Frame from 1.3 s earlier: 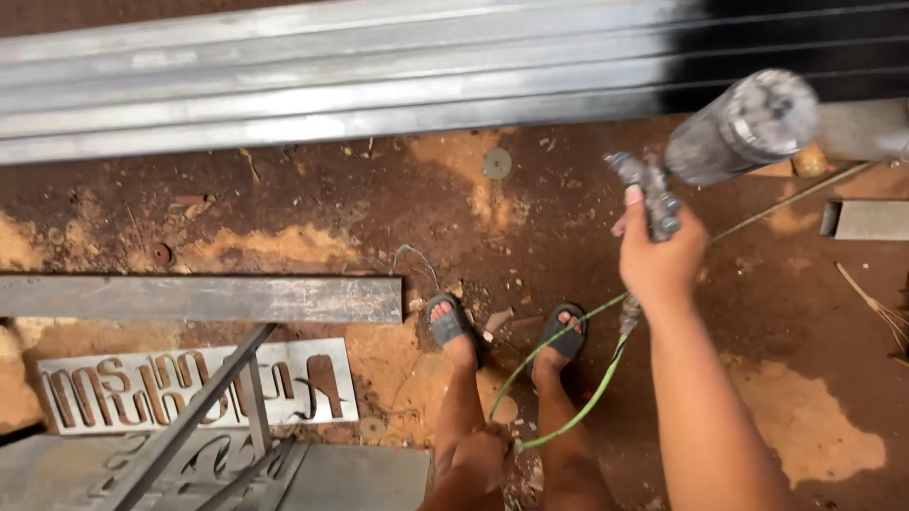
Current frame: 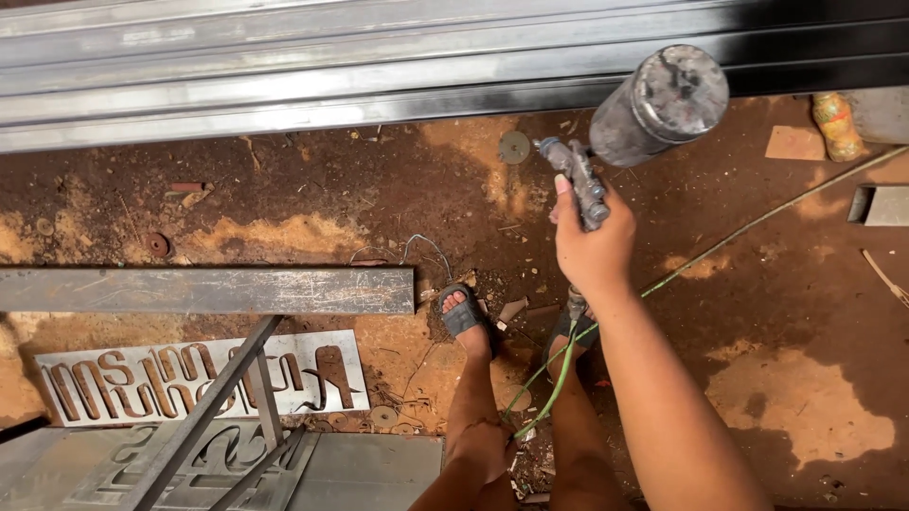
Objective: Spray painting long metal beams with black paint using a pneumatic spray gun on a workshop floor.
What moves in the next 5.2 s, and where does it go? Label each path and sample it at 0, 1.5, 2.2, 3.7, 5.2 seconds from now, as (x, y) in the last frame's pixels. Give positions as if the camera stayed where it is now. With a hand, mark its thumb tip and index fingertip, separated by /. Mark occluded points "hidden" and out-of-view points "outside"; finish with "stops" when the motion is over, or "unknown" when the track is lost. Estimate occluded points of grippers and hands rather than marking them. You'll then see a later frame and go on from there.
gray spray gun with metal paint cup: (625, 132) (647, 143) (522, 147) (817, 127) outside
green air hose: (545, 410) (574, 416) (532, 412) (641, 407) (675, 402)
left hand: (518, 437)/(511, 441) (532, 437)/(523, 437) (511, 440)/(501, 446) (561, 427)/(552, 426) (557, 391)/(545, 387)
right hand: (563, 184)/(561, 199) (587, 198)/(589, 196) (483, 211)/(487, 243) (733, 170)/(723, 188) (850, 193)/(830, 212)

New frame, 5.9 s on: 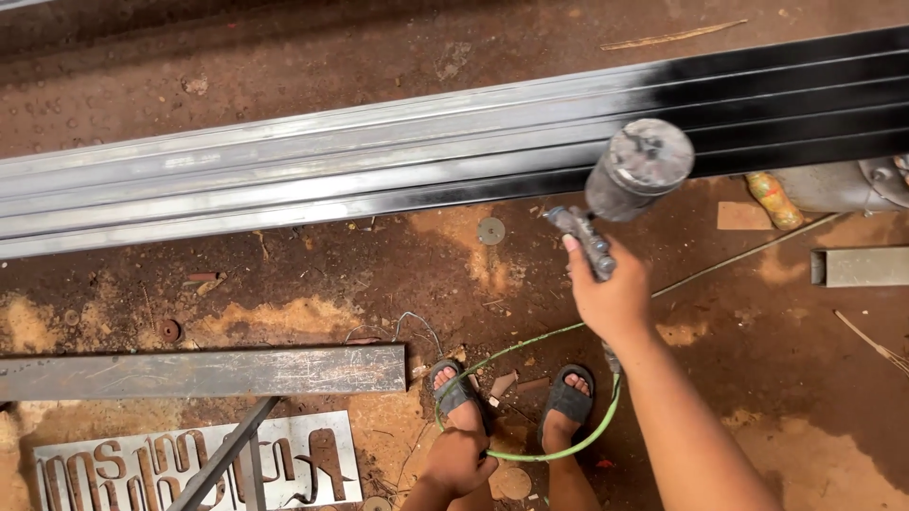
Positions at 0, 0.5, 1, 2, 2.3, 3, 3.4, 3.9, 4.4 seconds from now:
gray spray gun with metal paint cup: (615, 193) (460, 203) (596, 179) (678, 190) (551, 199) (508, 192) (635, 190) (792, 201) (688, 199)
green air hose: (565, 453) (495, 443) (540, 425) (608, 440) (550, 442) (504, 437) (562, 433) (633, 440) (603, 448)
left hand: (490, 459)/(476, 465) (460, 461)/(451, 466) (482, 436)/(478, 435) (529, 446)/(533, 438) (492, 452)/(487, 454) (464, 452)/(465, 444) (494, 443)/(498, 436) (547, 452)/(539, 452) (536, 464)/(525, 464)
right hand: (570, 248)/(570, 260) (432, 262)/(438, 265) (549, 226)/(552, 232) (628, 237)/(625, 248) (515, 252)/(518, 257) (470, 244)/(473, 251) (585, 230)/(586, 250) (719, 230)/(713, 252) (633, 239)/(632, 260)

